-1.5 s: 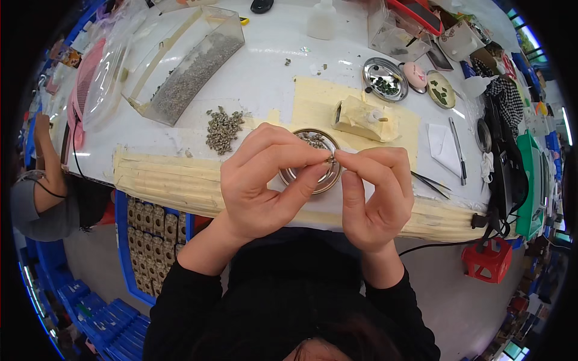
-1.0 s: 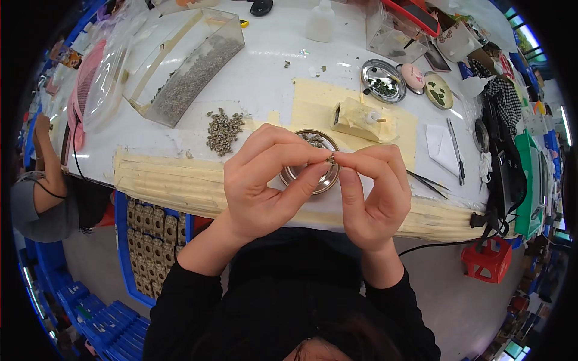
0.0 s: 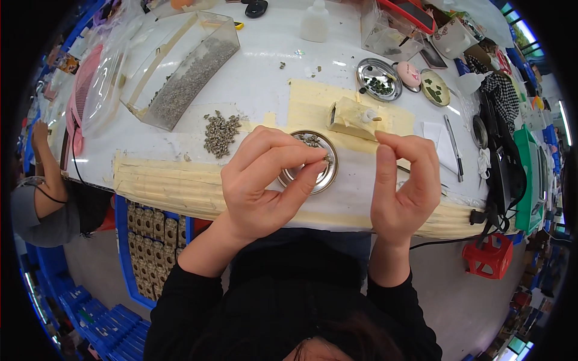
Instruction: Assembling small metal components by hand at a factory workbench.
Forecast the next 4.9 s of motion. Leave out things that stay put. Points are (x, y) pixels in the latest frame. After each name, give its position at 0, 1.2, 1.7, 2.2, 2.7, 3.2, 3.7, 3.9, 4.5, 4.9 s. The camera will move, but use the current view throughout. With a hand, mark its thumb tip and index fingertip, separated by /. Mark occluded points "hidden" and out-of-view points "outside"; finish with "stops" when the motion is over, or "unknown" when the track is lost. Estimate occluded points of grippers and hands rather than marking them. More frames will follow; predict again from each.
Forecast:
glue needle with taped handle: (377, 119) (355, 159) (355, 158) (355, 157) (391, 124) (386, 120) (380, 117) stops
right hand: (372, 148)/(376, 138) (382, 158)/(378, 147) (380, 157)/(377, 146) (378, 156)/(377, 146) (413, 122)/(412, 122) (376, 133)/(382, 118) (341, 168)/(324, 156) (325, 186)/(327, 159) (337, 173)/(319, 158) (325, 189)/(325, 165)

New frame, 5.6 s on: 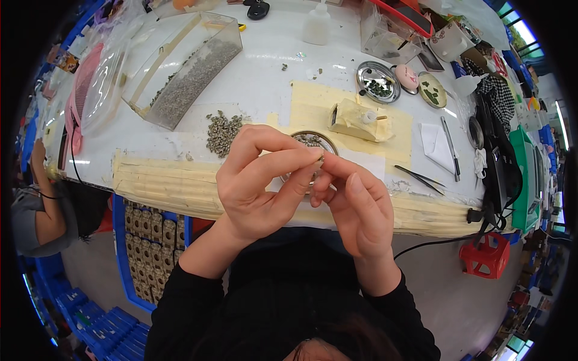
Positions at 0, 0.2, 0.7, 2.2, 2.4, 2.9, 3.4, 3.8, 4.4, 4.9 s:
small metal jewelry component: (322, 159) (328, 163) (335, 166) (322, 162) (325, 180) (319, 160) (331, 173) (312, 154) (331, 158) (331, 162)
left hand: (310, 162)/(313, 153) (310, 164)/(319, 155) (319, 170)/(330, 158) (318, 168)/(318, 159) (318, 179)/(319, 175) (308, 162)/(313, 160) (319, 179)/(324, 172) (306, 163)/(306, 150) (316, 162)/(320, 153) (316, 164)/(321, 154)
right hand: (351, 180)/(318, 153) (354, 171)/(322, 155) (343, 165)/(325, 164) (322, 170)/(328, 154) (329, 180)/(328, 166) (323, 174)/(325, 161) (339, 173)/(340, 167) (312, 177)/(313, 161) (327, 178)/(335, 164) (332, 178)/(322, 156)

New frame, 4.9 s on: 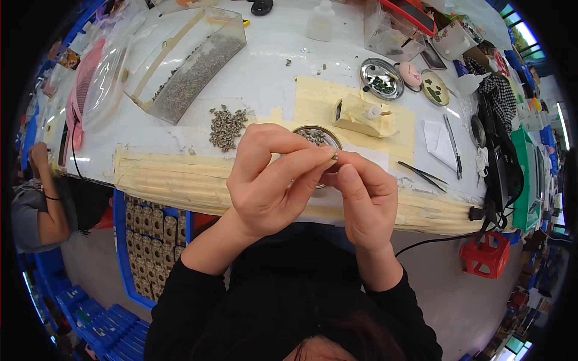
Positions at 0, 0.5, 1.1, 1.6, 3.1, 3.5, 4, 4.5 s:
small metal jewelry component: (335, 156) (333, 152) (334, 153) (337, 156) (314, 145) (317, 149) (327, 150) (324, 156)
left hand: (320, 158)/(326, 148) (318, 154)/(322, 145) (321, 154)/(324, 148) (321, 156)/(327, 150) (305, 148)/(307, 138) (309, 150)/(313, 143) (316, 154)/(319, 145) (319, 162)/(324, 154)
right hand: (336, 173)/(326, 150) (334, 168)/(339, 148) (339, 178)/(341, 156) (342, 168)/(332, 148) (325, 166)/(326, 145) (338, 155)/(317, 147) (336, 163)/(337, 144) (343, 174)/(328, 156)

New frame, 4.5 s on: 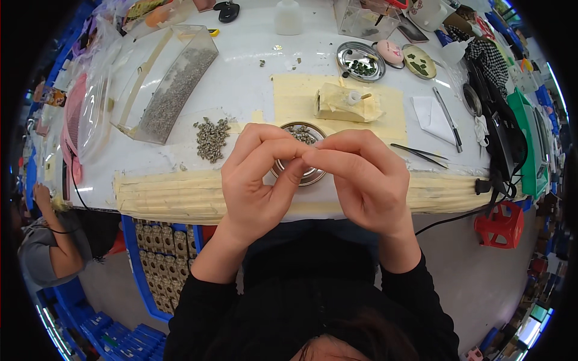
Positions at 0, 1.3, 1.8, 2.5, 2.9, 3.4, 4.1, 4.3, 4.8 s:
small metal jewelry component: (307, 152) (316, 151) (316, 151) (318, 152) (319, 153) (319, 153) (318, 147) (310, 144) (318, 148)
glue needle with taped handle: (366, 97) (366, 97) (370, 97) (344, 143) (343, 143) (368, 93) (363, 98) stops
right hand: (331, 167)/(309, 151) (381, 97)/(385, 85) (384, 107)/(391, 102) (370, 136)/(360, 125) (369, 136)/(362, 125) (381, 89)/(386, 89) (319, 157)/(321, 142) (312, 166)/(311, 143) (326, 152)/(314, 144)

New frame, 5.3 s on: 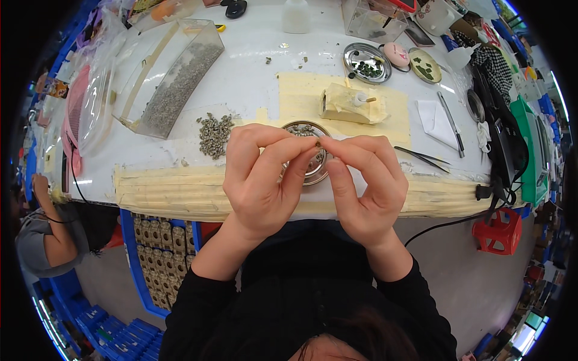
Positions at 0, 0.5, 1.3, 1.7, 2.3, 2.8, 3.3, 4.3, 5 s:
right hand: (329, 159)/(324, 142) (331, 164)/(328, 145) (327, 163)/(325, 143) (328, 160)/(327, 141) (324, 166)/(323, 145) stops

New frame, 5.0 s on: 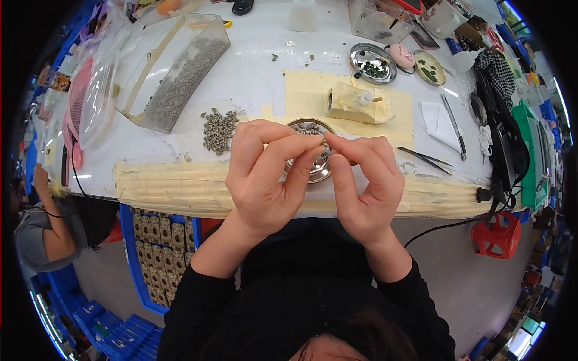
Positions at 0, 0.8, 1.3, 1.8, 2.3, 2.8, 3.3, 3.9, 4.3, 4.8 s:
small metal jewelry component: (324, 143) (324, 142) (320, 141) (324, 144) (329, 153) (325, 149) stops
glue needle with taped handle: (377, 99) (377, 99) (377, 99) (377, 99) (377, 99) (376, 98) (375, 96) (358, 144) (352, 144) (350, 143)
left hand: (311, 147)/(312, 138) (311, 146)/(313, 137) (310, 146)/(309, 137) (314, 149)/(316, 139) (317, 155)/(320, 146) (314, 152)/(313, 144) unknown
right hand: (327, 163)/(329, 137) (328, 166)/(329, 141) (326, 170)/(326, 147) (330, 157)/(327, 145) (336, 152)/(325, 151) (377, 105)/(381, 93) (374, 101)/(382, 96) (372, 137)/(378, 133) (365, 136)/(372, 134) (362, 134)/(370, 134)

